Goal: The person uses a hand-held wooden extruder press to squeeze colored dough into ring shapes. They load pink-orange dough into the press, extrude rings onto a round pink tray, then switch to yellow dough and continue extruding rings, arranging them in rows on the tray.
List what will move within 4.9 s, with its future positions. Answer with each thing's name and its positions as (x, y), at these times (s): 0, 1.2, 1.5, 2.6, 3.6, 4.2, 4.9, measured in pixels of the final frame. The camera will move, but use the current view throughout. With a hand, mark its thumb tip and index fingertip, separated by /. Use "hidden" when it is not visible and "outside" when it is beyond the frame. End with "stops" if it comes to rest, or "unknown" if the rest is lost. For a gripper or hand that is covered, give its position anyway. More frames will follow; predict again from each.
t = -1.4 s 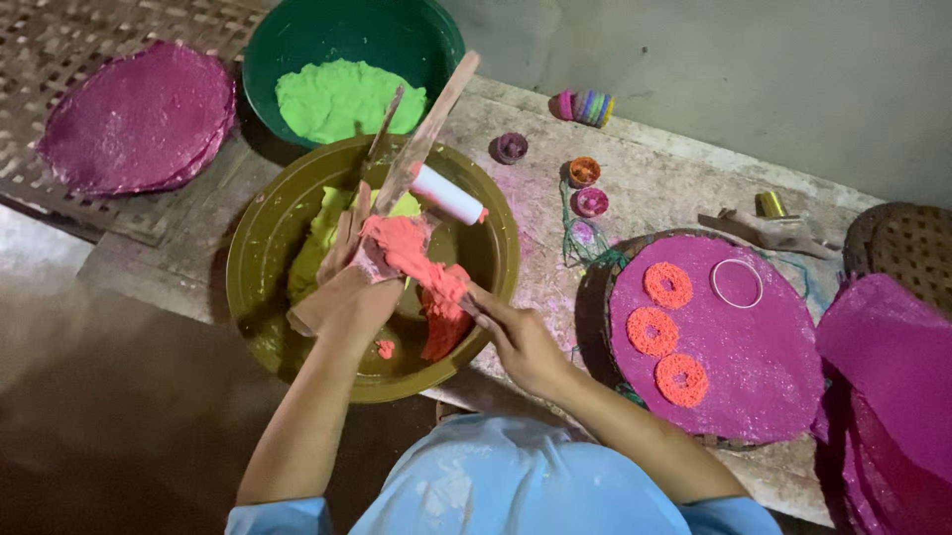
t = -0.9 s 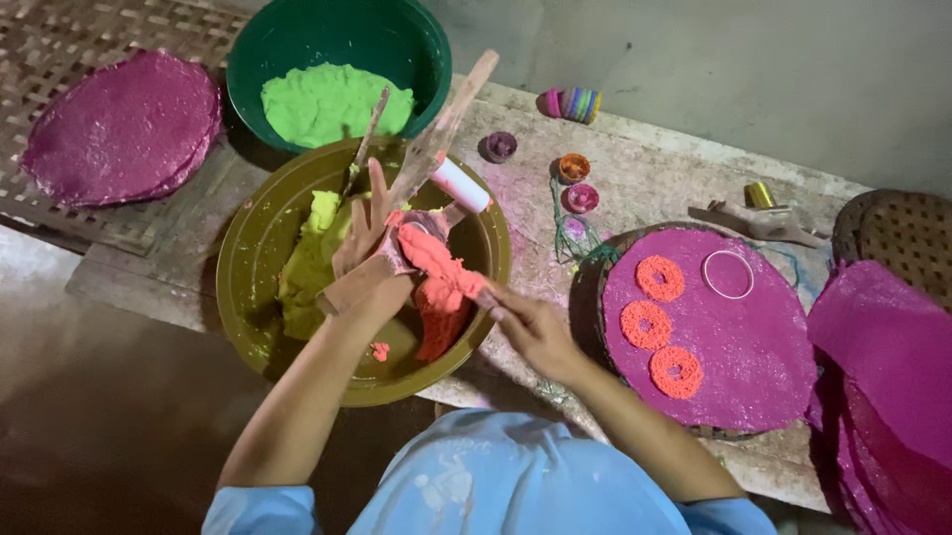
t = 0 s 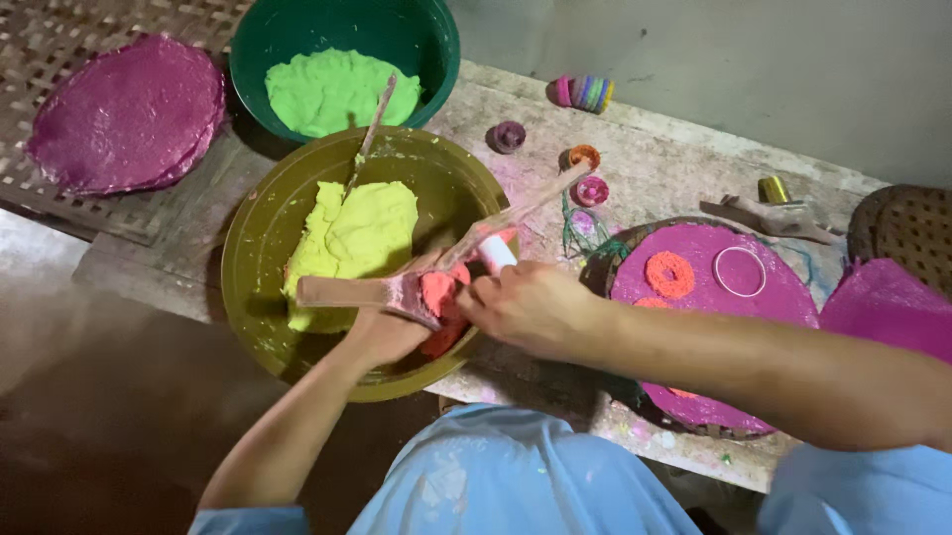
wooden press half with brass barrel: (414, 294) (353, 249) (335, 226) (574, 381) (758, 334) (631, 274) (334, 359)
wooden press half with white plunger: (483, 230) (364, 135) (352, 124) (690, 435) (756, 432) (671, 360) (351, 323)
wooden spatula with orange dough: (461, 294) (455, 253) (424, 283) (424, 316) stops
thin white ring: (739, 272) (739, 272) (739, 272) (739, 272) (663, 253) (639, 300) (639, 300)
round tray with pink mat: (711, 324) (711, 324) (711, 324) (711, 324) (649, 314) (697, 335) (706, 327)
left hand: (450, 301)/(456, 247) (396, 239)/(376, 200) (323, 199)/(294, 150) (598, 413)/(614, 396) (578, 239)/(585, 233) (569, 351)/(538, 296) (320, 318)/(366, 266)
right hand: (496, 312)/(476, 288) (488, 298)/(469, 264) (461, 308)/(438, 277) (699, 467)/(720, 442) (716, 469)/(760, 420) (659, 416)/(681, 331) (450, 328)/(432, 280)

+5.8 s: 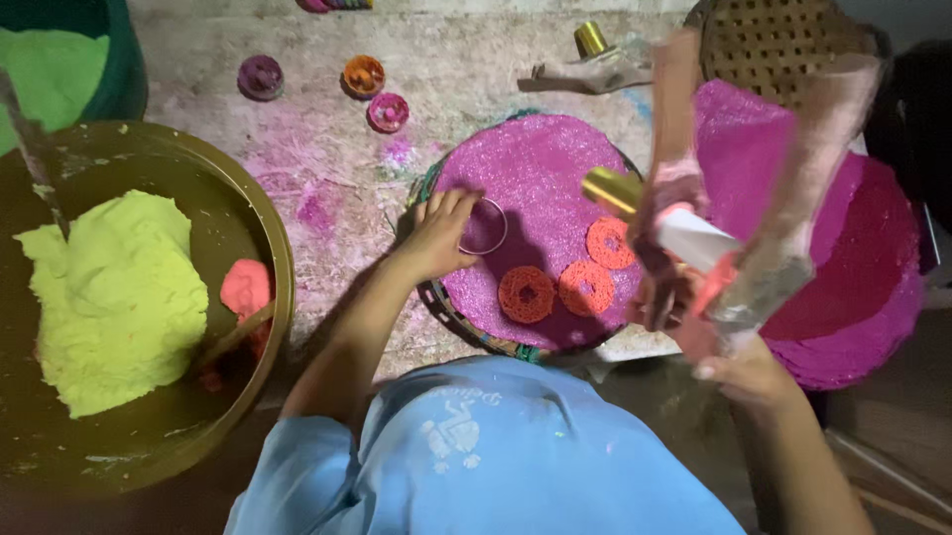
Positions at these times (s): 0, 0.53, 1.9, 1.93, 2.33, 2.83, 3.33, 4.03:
wooden press half with brass barrel: (666, 208) (564, 240) (497, 247) (498, 247) (462, 240) (547, 226) (627, 210) (505, 213)
wooden press half with white plunger: (762, 282) (646, 272) (544, 234) (545, 231) (504, 233) (599, 224) (704, 211) (550, 180)
thin white ring: (479, 226) (481, 255) (482, 260) (482, 260) (482, 260) (482, 260) (483, 242) hidden
left hand: (479, 266)/(477, 188) (505, 256)/(502, 187) (411, 168)/(439, 152) (415, 165)/(442, 150) (376, 143)/(405, 143) (479, 150)/(509, 134) (490, 281)/(477, 185) (393, 86)/(442, 90)
right hand: (694, 370)/(685, 266) (657, 345)/(608, 302) (575, 259)/(589, 313) (576, 257)/(595, 311) (534, 261)/(547, 301) (640, 256)/(632, 281) (737, 269)/(649, 256) (593, 199)/(580, 253)

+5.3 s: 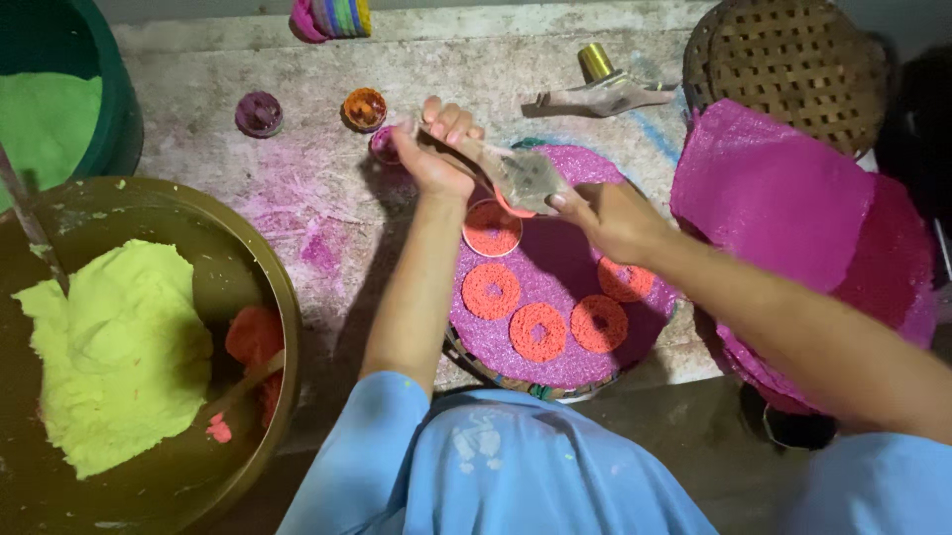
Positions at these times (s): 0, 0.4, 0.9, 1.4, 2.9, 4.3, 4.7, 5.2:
wooden press half with brass barrel: (488, 181) (477, 170) (592, 161) (693, 258) (552, 224) (15, 517) (158, 411) (171, 453)
wooden press half with white plunger: (527, 178) (514, 169) (640, 174) (736, 276) (590, 217) (362, 484) (187, 260) (115, 336)
wooden spatula with orange dough: (242, 386) (242, 386) (242, 386) (242, 386) (242, 386) (242, 386) (242, 386) (304, 352)
thin white ring: (492, 227) (492, 227) (493, 211) (549, 257) (557, 274) stops
left hand: (400, 104)/(427, 113) (454, 168)/(448, 148) (506, 229)/(459, 159) (528, 276)/(530, 265) (492, 148)/(535, 140) (128, 532)/(219, 455) (219, 414)/(236, 378) (221, 414)/(202, 400)
right hand: (557, 197)/(575, 218) (549, 201)/(565, 202) (662, 242)/(616, 227) (740, 341)/(684, 338) (632, 239)/(638, 263) (423, 434)/(417, 381) (299, 295)/(246, 254) (335, 348)/(319, 337)

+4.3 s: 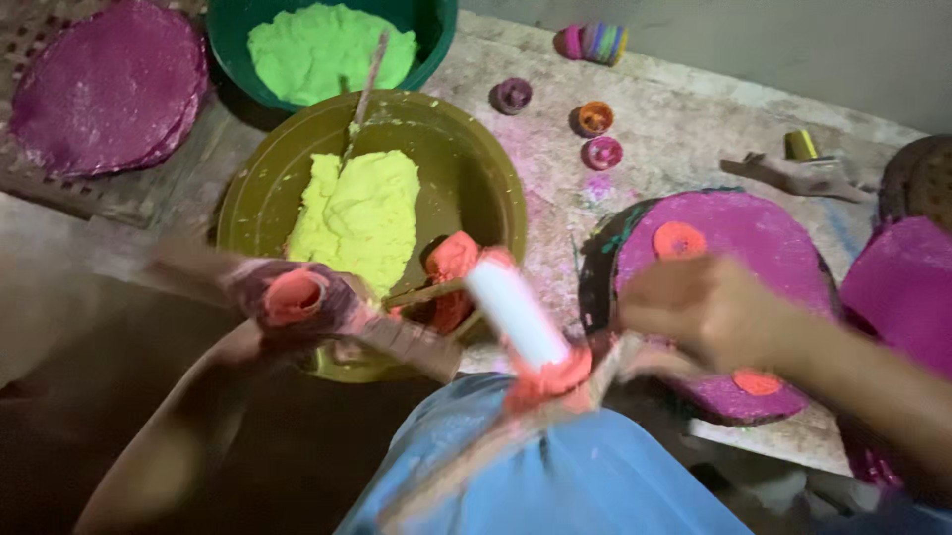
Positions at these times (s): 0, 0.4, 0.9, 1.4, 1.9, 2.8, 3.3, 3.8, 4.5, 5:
wooden press half with brass barrel: (297, 300) (320, 298) (316, 336) (317, 334) (315, 331) (357, 293) (400, 275) (353, 217) (416, 255) (396, 253)
wooden press half with white plunger: (543, 394) (393, 189) (319, 226) (319, 227) (318, 226) (393, 201) (470, 212) (368, 121) (471, 164) (463, 167)
wooden spatula with orange dough: (424, 294) (424, 294) (433, 303) (433, 318) (460, 280) (463, 258) (449, 261) (434, 266) (448, 245) (427, 259)
left hand: (369, 346)/(416, 331) (363, 320)/(380, 299) (361, 322)/(354, 304) (361, 318)/(354, 305) (357, 312)/(347, 293) (407, 263)/(391, 231) (425, 276)/(436, 243) (399, 215)/(373, 178) (429, 253)/(430, 210) (423, 276)/(416, 226)
right hand: (613, 372)/(626, 326) (492, 241)/(474, 192) (460, 311)/(447, 296) (472, 322)/(461, 311) (502, 294)/(501, 288) (524, 265)/(485, 255) (492, 294)/(468, 270) (481, 295)/(458, 256) (499, 262)/(491, 245) (470, 274)/(469, 252)

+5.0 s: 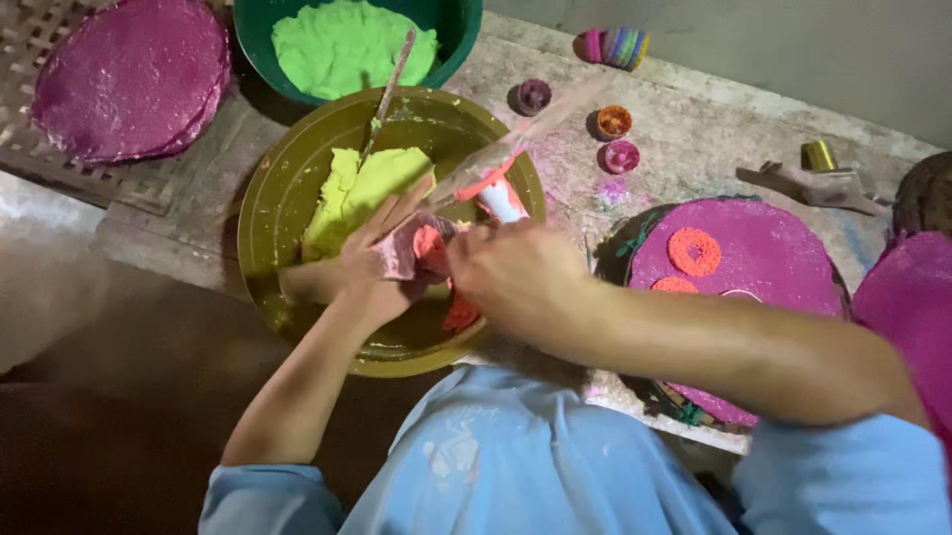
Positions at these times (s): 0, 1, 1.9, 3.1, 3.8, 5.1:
wooden press half with brass barrel: (409, 250) (340, 225) (646, 330) (732, 340) (699, 333) (914, 443)
wooden press half with white plunger: (479, 166) (375, 95) (755, 352) (786, 358) (749, 352) outside
wooden spatula with orange dough: (443, 256) (465, 258) stops
thin white ring: (741, 308) (741, 308) (741, 308) (741, 308) (741, 308) (704, 286)
left hand: (434, 273)/(429, 223) (390, 245)/(399, 229) (684, 385)/(710, 356) (720, 212)/(740, 225) (691, 216)/(710, 230) (683, 313)/(702, 245)
right hand: (485, 273)/(484, 251) (506, 263)/(480, 213) (763, 422)/(772, 336) (801, 416)/(764, 446) (770, 407)/(736, 451) outside/(835, 470)

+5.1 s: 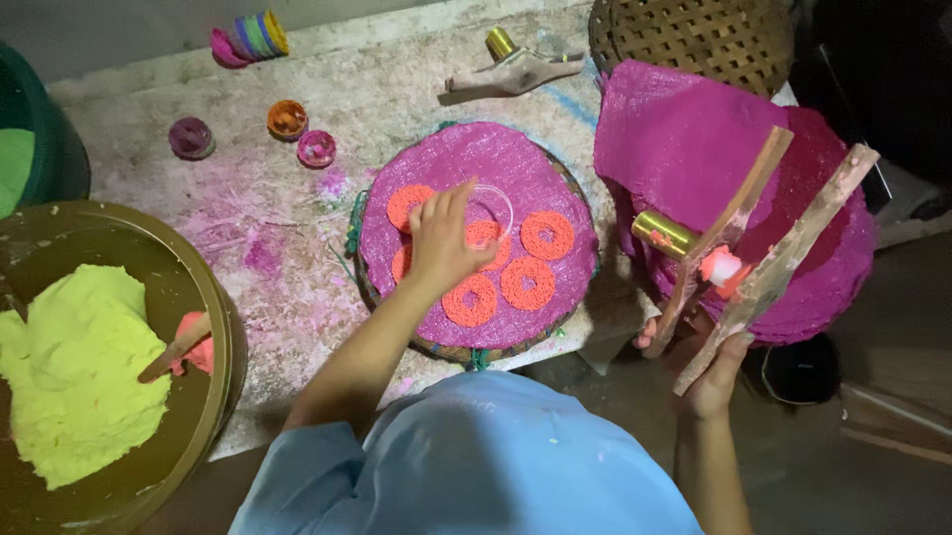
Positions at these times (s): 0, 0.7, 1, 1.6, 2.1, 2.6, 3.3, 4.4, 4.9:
wooden press half with brass barrel: (702, 253) (659, 230) (613, 214) (619, 227) (478, 267) (444, 245) (439, 240) (526, 171) (619, 213)
wooden press half with white plunger: (766, 282) (719, 250) (671, 229) (678, 249) (515, 236) (476, 222) (464, 218) (564, 178) (661, 224)
thin white ring: (485, 214) (439, 192) (427, 237) (446, 244) (443, 252) (443, 252) (443, 252) (447, 241) (432, 181)
left hand: (496, 242)/(472, 174) (386, 246)/(375, 217) (420, 316)/(365, 281) (449, 279)/(454, 274) (342, 171)/(402, 146) (327, 171)/(354, 177) (325, 163)/(355, 171) (470, 269)/(432, 194) (429, 177)/(392, 133)
right hand: (760, 340)/(667, 307) (707, 310)/(638, 277) (671, 284)/(609, 263) (674, 305)/(614, 283) (562, 254)/(545, 302) (505, 233)/(533, 278) (496, 233)/(526, 270) (577, 222)/(549, 219) (655, 271)/(610, 265)

